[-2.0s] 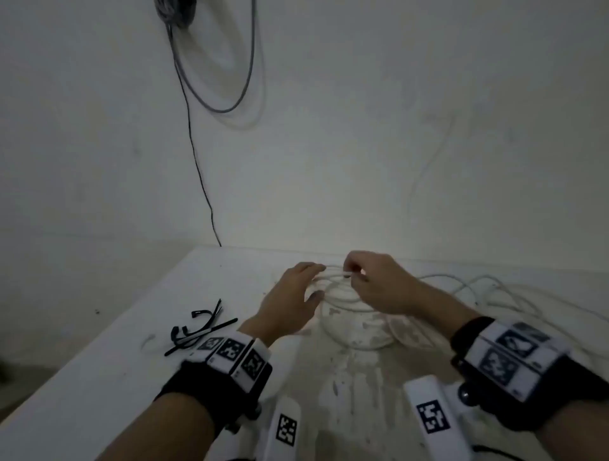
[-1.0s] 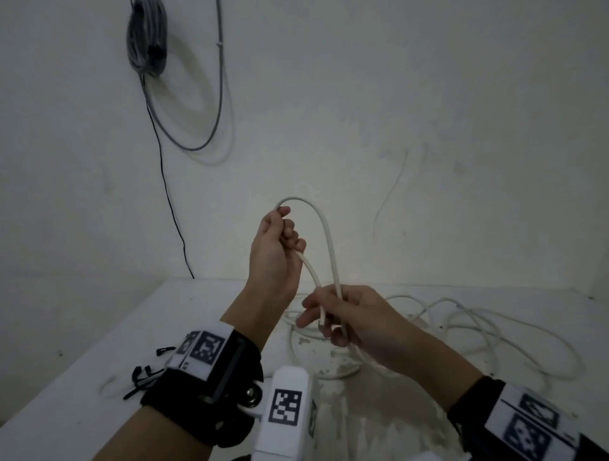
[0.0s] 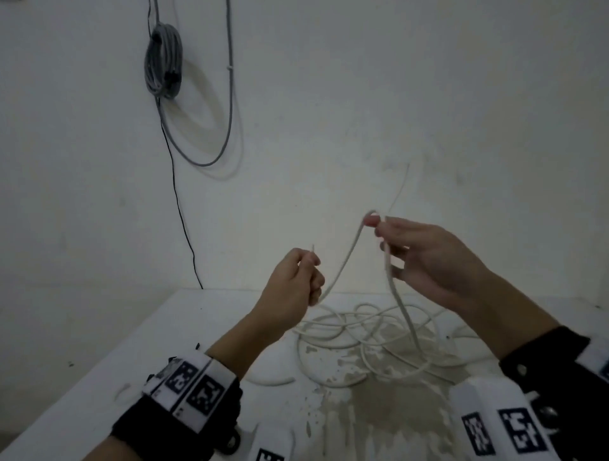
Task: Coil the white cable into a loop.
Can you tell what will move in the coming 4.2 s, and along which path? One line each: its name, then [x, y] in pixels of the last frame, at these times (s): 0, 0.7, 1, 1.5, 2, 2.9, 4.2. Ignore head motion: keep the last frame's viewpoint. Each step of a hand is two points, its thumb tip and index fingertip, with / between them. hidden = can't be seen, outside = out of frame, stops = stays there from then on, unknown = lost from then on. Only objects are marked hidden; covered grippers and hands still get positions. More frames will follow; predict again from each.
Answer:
white cable: [373, 217] [340, 269] [349, 281] [359, 276] [287, 235] [340, 272] [330, 286]
left hand: [310, 252]/[320, 267] [321, 250]/[335, 269] [317, 240]/[316, 265] [337, 237]/[333, 268] [248, 192]/[249, 219] [320, 233]/[355, 270] [302, 220]/[292, 262]
right hand: [376, 228]/[363, 226] [317, 290]/[326, 307] [349, 248]/[345, 239] [370, 229]/[365, 256] [366, 334]/[404, 359] [330, 276]/[320, 285] [370, 292]/[375, 316]

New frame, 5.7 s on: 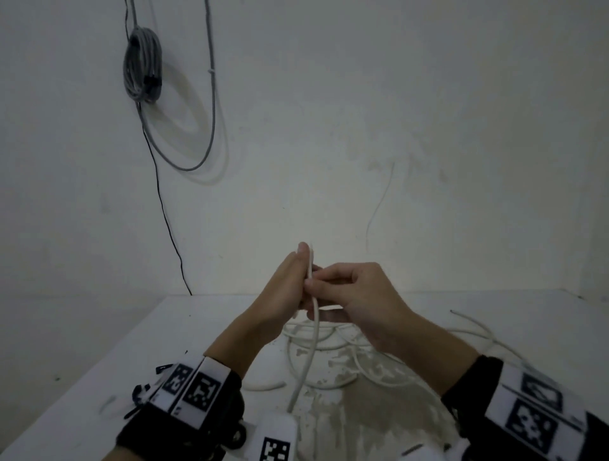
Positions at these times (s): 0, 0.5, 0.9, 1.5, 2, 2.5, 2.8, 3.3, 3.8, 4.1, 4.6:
white cable: [313, 290] [290, 263] [279, 274] [339, 279] [301, 288] [301, 283] [321, 302] [335, 306] [338, 326] [344, 333] [348, 327]
left hand: [306, 241]/[324, 275] [262, 234]/[271, 245] [254, 231]/[266, 250] [324, 279]/[313, 312] [306, 254]/[320, 266] [275, 253]/[293, 263] [295, 261]/[289, 287] [299, 262]/[313, 288] [321, 274]/[321, 309] [338, 284]/[318, 311] [332, 277]/[351, 318]
right hand: [305, 285]/[304, 284] [303, 350]/[296, 350] [363, 359]/[413, 383] [383, 279]/[376, 271] [305, 316]/[302, 295] [325, 353]/[327, 360] [353, 311]/[348, 301] [357, 288]/[334, 298] [363, 286]/[367, 322] [365, 283]/[365, 324] [363, 273]/[384, 314]

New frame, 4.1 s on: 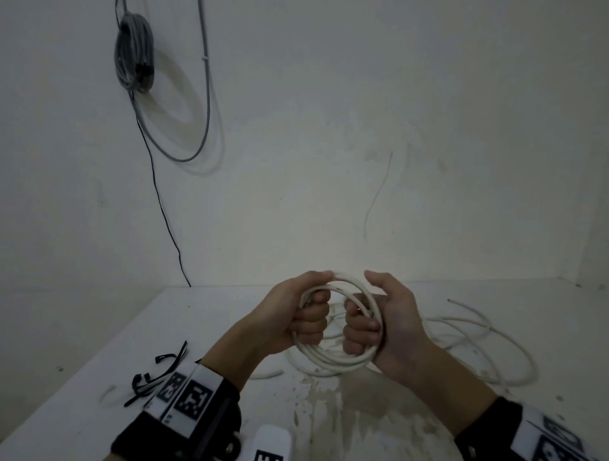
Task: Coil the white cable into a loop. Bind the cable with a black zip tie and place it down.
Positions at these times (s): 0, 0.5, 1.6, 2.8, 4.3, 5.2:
white cable: [338, 321] [342, 315] [328, 313] [318, 321] [119, 390] [147, 402]
black zip tie: hidden hidden hidden hidden [135, 375] [165, 339]
left hand: [332, 272]/[312, 299] [326, 265]/[345, 306] [324, 253]/[352, 288] [327, 259]/[313, 299] [113, 339]/[104, 370] [138, 354]/[136, 381]
right hand: [360, 272]/[359, 311] [357, 262]/[378, 301] [349, 257]/[368, 301] [331, 291]/[321, 291] [188, 354]/[182, 358] [227, 328]/[217, 336]

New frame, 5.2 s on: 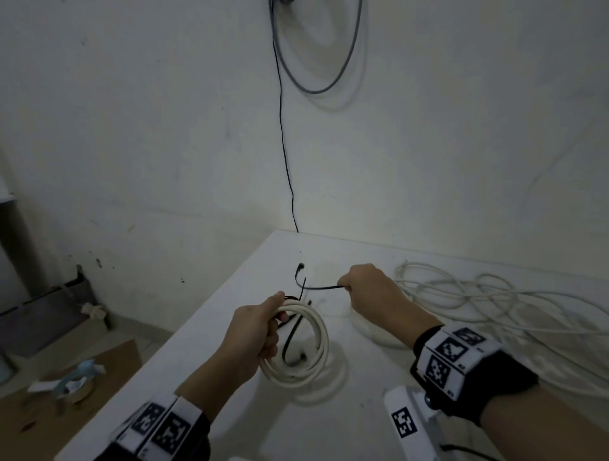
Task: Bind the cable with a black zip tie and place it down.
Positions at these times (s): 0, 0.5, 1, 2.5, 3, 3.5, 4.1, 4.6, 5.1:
white cable: [294, 344] [328, 315] [432, 332] [511, 347] [521, 352] [537, 373] [525, 346] [523, 338] [515, 335]
black zip tie: [317, 287] [352, 272] [441, 301] [548, 295] [534, 295] [554, 295] [542, 318] [544, 298] [546, 298]
black zip tie: [289, 342] [308, 383] stops
left hand: [283, 294]/[284, 321] [305, 264]/[318, 293] [408, 271]/[422, 309] [477, 277]/[491, 316] [493, 286]/[516, 317] [515, 303]/[535, 321] [493, 282]/[495, 304] [520, 279]/[542, 289] [527, 276]/[545, 286]
right hand: [359, 285]/[344, 290] [386, 272]/[379, 271] [509, 311]/[512, 322] [567, 269]/[560, 276] [560, 316]/[558, 315] [564, 269]/[555, 280] [561, 283]/[578, 308] [549, 284]/[539, 295] [558, 289]/[556, 291]

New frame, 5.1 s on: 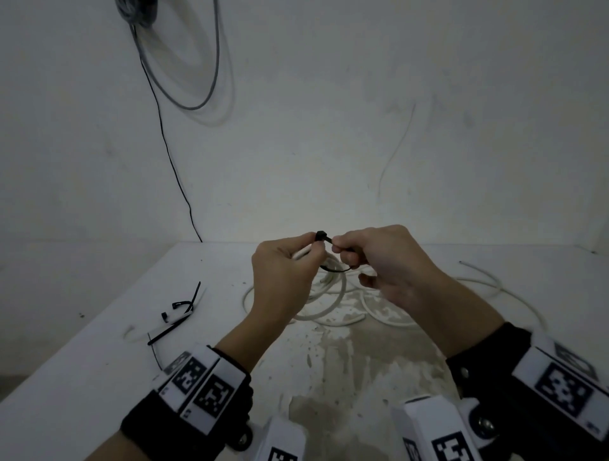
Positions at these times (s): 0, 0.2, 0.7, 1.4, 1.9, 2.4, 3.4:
white cable: [317, 285] [319, 283] [318, 277] [320, 290] [320, 293] [338, 300] [333, 277]
black zip tie: [331, 255] [333, 256] [323, 254] [339, 255] [331, 249] [356, 260] [320, 231]
left hand: [320, 241]/[331, 247] [324, 244]/[334, 253] [321, 245]/[327, 239] [333, 253]/[336, 267] [314, 242]/[330, 242] [346, 259]/[357, 255] [313, 223]/[320, 240]
right hand: [336, 247]/[335, 249] [335, 244]/[331, 250] [326, 252]/[325, 252] [344, 227]/[345, 228] [360, 205]/[353, 214] [376, 236]/[372, 219] [350, 220]/[335, 258]

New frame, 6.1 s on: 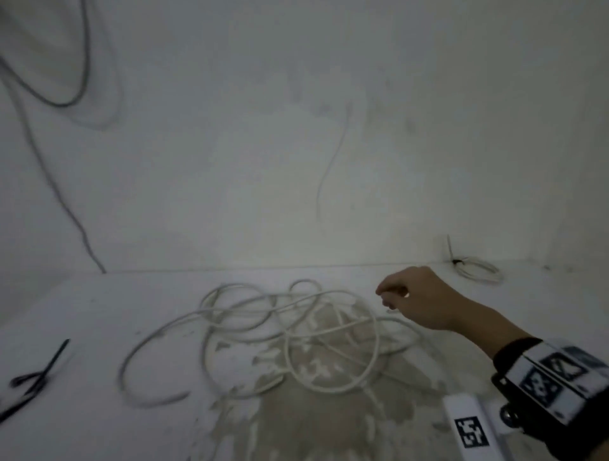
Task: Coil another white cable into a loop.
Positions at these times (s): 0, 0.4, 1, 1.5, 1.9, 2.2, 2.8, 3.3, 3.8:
white cable: [300, 342] [285, 350] [183, 332] [172, 236] [206, 130] [269, 9] [191, 221] [181, 260] [184, 304]

